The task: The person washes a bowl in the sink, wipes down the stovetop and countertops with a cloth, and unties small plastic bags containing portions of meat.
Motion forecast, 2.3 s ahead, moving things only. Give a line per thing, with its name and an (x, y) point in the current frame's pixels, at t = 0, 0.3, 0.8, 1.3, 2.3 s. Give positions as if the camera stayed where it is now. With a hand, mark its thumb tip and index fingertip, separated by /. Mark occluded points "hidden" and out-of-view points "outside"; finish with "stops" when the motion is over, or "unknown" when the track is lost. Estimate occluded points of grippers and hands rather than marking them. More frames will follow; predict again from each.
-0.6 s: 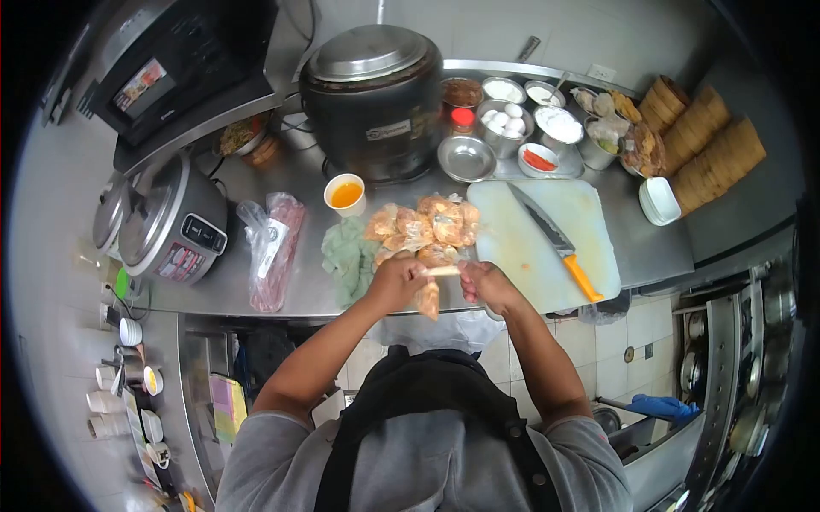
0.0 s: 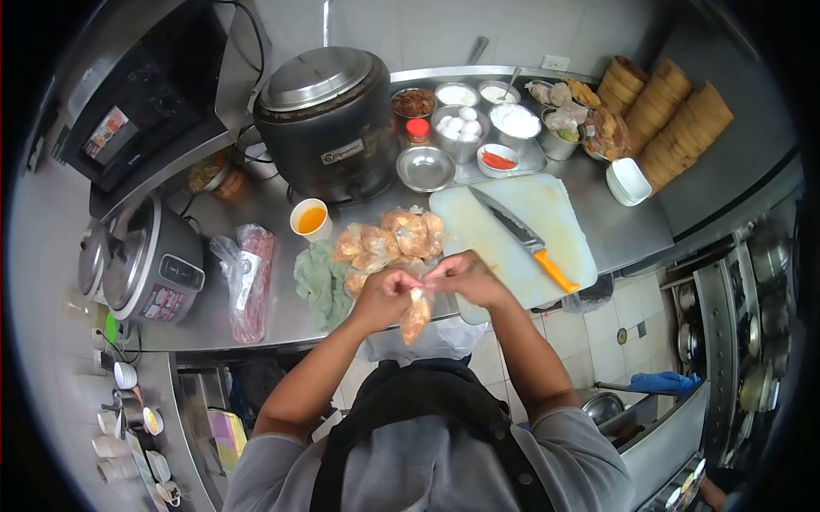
small plastic bag of meat: (415, 317) (375, 294) (385, 302) (373, 322) (346, 279)
left hand: (415, 290)/(418, 282) (375, 293)/(377, 284) (386, 307)/(387, 306) (370, 308)/(368, 314) (327, 267)/(324, 247)
right hand: (429, 284)/(426, 279) (382, 307)/(380, 290) (390, 299)/(391, 298) (371, 314)/(369, 308) (365, 279)/(364, 263)

